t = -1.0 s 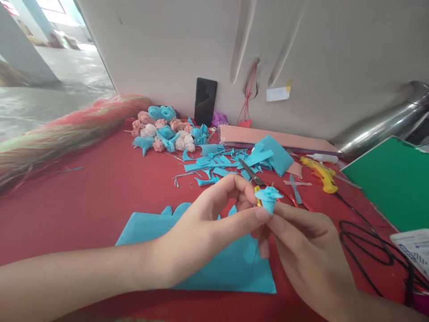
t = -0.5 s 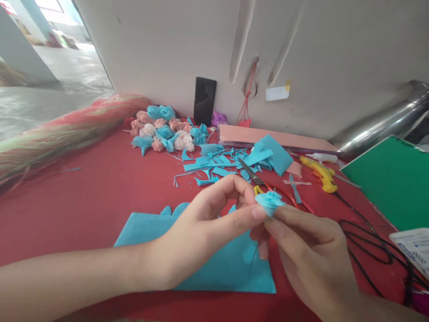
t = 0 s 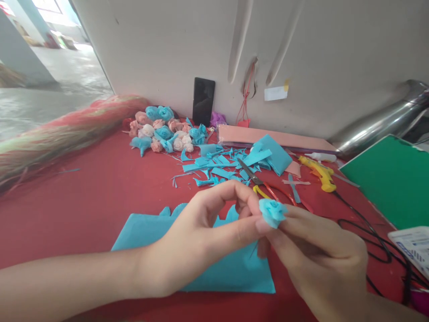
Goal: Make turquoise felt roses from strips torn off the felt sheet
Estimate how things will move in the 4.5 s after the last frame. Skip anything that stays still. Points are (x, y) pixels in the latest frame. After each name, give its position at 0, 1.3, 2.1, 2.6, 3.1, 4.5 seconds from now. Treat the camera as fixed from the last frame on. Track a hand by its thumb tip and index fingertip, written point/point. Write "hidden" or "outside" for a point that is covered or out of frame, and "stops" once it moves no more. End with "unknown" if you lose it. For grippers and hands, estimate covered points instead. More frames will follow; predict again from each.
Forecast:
turquoise felt rose on wire stem: (272, 212) (272, 220) (270, 207) (272, 210) hidden (233, 255)
left hand: (278, 221)/(260, 225) (274, 226)/(262, 226) (275, 219)/(257, 219) (270, 214)/(258, 224) (269, 207)/(275, 197) (248, 239)/(235, 256)
right hand: (255, 226)/(251, 230) (258, 234)/(262, 248) (256, 227)/(257, 230) (255, 224)/(255, 239) (252, 224)/(254, 245) (245, 235)/(253, 265)

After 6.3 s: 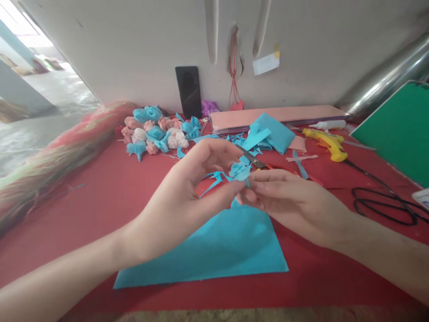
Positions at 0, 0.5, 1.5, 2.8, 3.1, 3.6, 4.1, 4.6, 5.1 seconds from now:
turquoise felt rose on wire stem: (240, 171) (242, 181) (253, 212) (255, 226) (248, 223) (245, 222) (261, 200) (267, 163) (255, 175)
left hand: (239, 181)/(242, 163) (245, 188)/(244, 167) (230, 213)/(254, 176) (253, 247)/(267, 204) (249, 233)/(260, 212) (240, 232)/(260, 209) (238, 173)/(256, 172) (241, 173)/(250, 177) (251, 189)/(253, 204)
right hand: (245, 188)/(252, 196) (247, 190)/(262, 215) (249, 206)/(244, 224) (264, 199)/(253, 214) (255, 201)/(250, 215) (254, 200)/(248, 211) (255, 189)/(238, 196) (252, 182)/(237, 192) (240, 197)/(240, 203)

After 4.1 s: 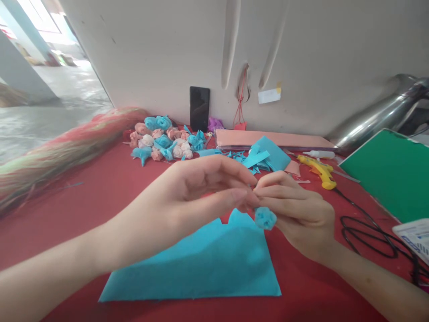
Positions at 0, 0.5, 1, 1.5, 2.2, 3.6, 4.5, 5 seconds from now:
turquoise felt rose on wire stem: (265, 218) (272, 187) (261, 196) (260, 203) (231, 195) (225, 204) (224, 205) (236, 195)
left hand: (250, 193)/(266, 194) (250, 193)/(257, 197) (257, 208)/(259, 222) (254, 213)/(258, 215) (209, 217)/(222, 212) (210, 222)/(214, 220) (206, 215)/(210, 221) (206, 205)/(208, 206)
right hand: (260, 208)/(245, 212) (257, 202)/(245, 209) (246, 214)/(248, 220) (246, 218)/(239, 205) (232, 204)/(232, 213) (226, 214)/(227, 219) (225, 215)/(226, 221) (234, 207)/(232, 215)

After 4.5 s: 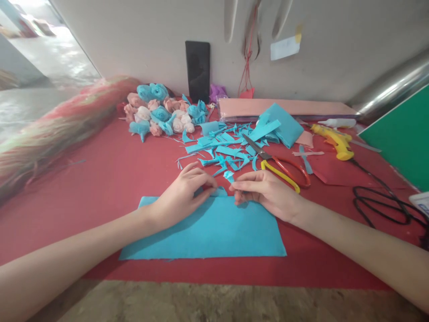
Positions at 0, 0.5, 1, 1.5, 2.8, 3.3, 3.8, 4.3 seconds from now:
turquoise felt rose on wire stem: (229, 176) (243, 163) (300, 203) (307, 194) (279, 195) (262, 176) (257, 173) (258, 160)
turquoise felt petal piece: (219, 192) (218, 183) (267, 170) (271, 171) (272, 182) (255, 165) (254, 163) (249, 157)
left hand: (211, 187)/(215, 193) (210, 176)/(213, 177) (243, 171)/(263, 142) (263, 182)/(281, 185) (274, 193)/(307, 199) (261, 184)/(282, 189) (261, 182)/(270, 186) (255, 172)/(268, 175)
right hand: (230, 186)/(232, 191) (241, 176)/(239, 184) (285, 194)/(268, 194) (283, 188)/(279, 188) (269, 193)/(256, 194) (256, 179)/(250, 187) (259, 181)/(254, 190) (257, 177)/(258, 191)

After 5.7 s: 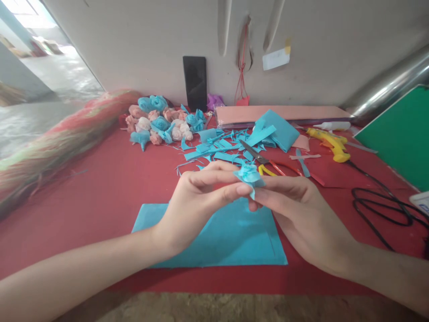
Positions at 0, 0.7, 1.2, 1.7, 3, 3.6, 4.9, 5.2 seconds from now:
turquoise felt rose on wire stem: (249, 175) (247, 180) (260, 178) (260, 178) (281, 182) (297, 174) (278, 219) (258, 211)
turquoise felt petal piece: (251, 185) (255, 191) (250, 177) (261, 189) (271, 197) (278, 181) (263, 207) (264, 201)
left hand: (254, 189)/(258, 196) (250, 191)/(250, 198) (259, 191)/(262, 198) (253, 183)/(248, 192) (227, 190)/(268, 199) (247, 165)/(257, 192) (249, 197)/(269, 201) (255, 192)/(277, 200)
right hand: (246, 193)/(253, 208) (240, 213)/(250, 222) (249, 200)/(250, 193) (257, 198)/(257, 195) (275, 206)/(268, 211) (273, 193)/(265, 206) (281, 206)/(252, 210) (267, 210)/(248, 230)

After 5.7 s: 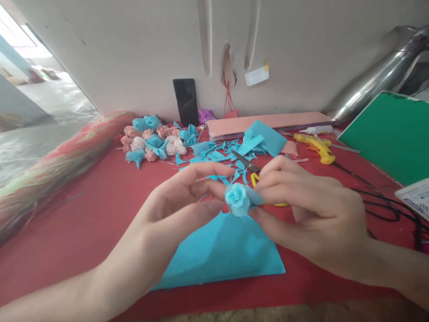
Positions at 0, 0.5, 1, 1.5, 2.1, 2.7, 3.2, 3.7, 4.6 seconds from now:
turquoise felt rose on wire stem: (237, 198) (238, 200) (234, 202) (238, 193) (220, 213) (217, 222) (217, 231) (215, 228) (219, 225)
turquoise felt petal piece: (253, 196) (253, 197) (249, 197) (252, 193) (233, 208) (229, 220) hidden hidden hidden
left hand: (226, 199)/(237, 177) (244, 217)/(238, 178) (243, 208)/(238, 186) (242, 211)/(235, 179) (233, 216)/(241, 182) (227, 230)/(260, 200) (220, 239)/(269, 233) (217, 235)/(264, 227) (219, 231)/(254, 221)
right hand: (246, 202)/(252, 228) (247, 202)/(252, 216) (247, 206)/(251, 218) (245, 203)/(253, 222) (243, 211)/(241, 228) (242, 215)/(237, 226) (242, 225)/(228, 236) (241, 227)/(231, 237) (241, 231)/(228, 236)

